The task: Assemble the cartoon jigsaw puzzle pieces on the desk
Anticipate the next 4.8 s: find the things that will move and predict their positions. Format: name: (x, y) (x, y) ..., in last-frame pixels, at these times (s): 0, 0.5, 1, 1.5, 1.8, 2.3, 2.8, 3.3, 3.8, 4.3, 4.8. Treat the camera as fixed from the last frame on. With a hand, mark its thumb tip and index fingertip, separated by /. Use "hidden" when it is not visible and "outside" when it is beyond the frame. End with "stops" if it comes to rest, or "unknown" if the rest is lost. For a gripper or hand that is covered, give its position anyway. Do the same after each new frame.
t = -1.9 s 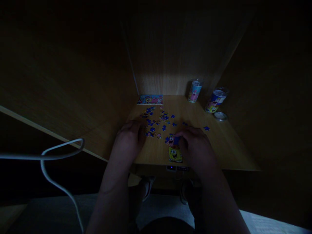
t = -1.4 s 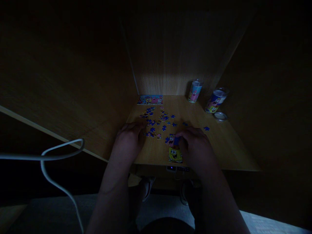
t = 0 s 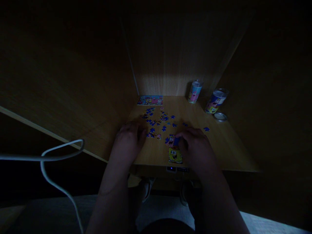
left hand: (144, 130)/(142, 130) (144, 132)/(144, 133) (143, 132)/(146, 134) (147, 135)/(155, 134) (157, 140)/(163, 132) (165, 145)/(163, 128) (164, 140)/(163, 127) (165, 141)/(166, 130) (165, 140)/(165, 129) (164, 141)/(165, 131) (164, 139)/(164, 126)

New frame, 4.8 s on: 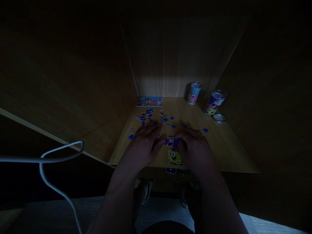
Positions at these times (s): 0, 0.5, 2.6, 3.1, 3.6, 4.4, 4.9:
right hand: (181, 140)/(176, 141) (182, 141)/(176, 141) (179, 141)/(174, 142) (178, 141)/(173, 142) (184, 139)/(175, 139) (197, 137)/(190, 136) (192, 137)/(187, 137)

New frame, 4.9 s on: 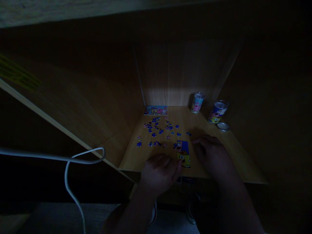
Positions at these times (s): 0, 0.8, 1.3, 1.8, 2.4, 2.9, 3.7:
left hand: (180, 161)/(175, 171) (179, 161)/(174, 171) (179, 160)/(175, 170) (179, 160)/(174, 171) (169, 151)/(169, 151) (166, 150)/(171, 145) (162, 151)/(171, 147)
right hand: (198, 145)/(193, 145) (197, 145)/(193, 145) (197, 145)/(193, 145) (197, 145)/(193, 146) (197, 145)/(193, 145) (197, 144)/(193, 146) (182, 152)/(177, 148)

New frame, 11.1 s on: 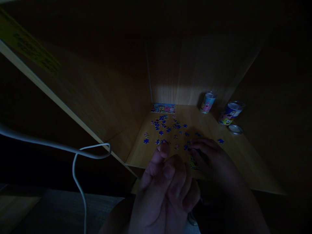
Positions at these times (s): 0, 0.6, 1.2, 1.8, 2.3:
left hand: (171, 165)/(169, 158) (170, 194)/(160, 179) (179, 197)/(163, 184) (177, 198)/(163, 181) (173, 191)/(160, 180)

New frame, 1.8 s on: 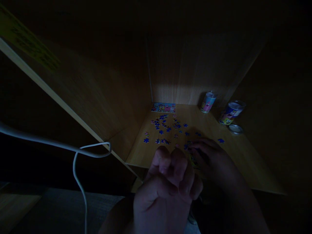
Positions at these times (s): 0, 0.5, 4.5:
left hand: (177, 197)/(163, 180) (174, 190)/(160, 179) (182, 177)/(200, 177)
right hand: (194, 150)/(189, 150) (193, 150)/(189, 150) (200, 144)/(197, 145)

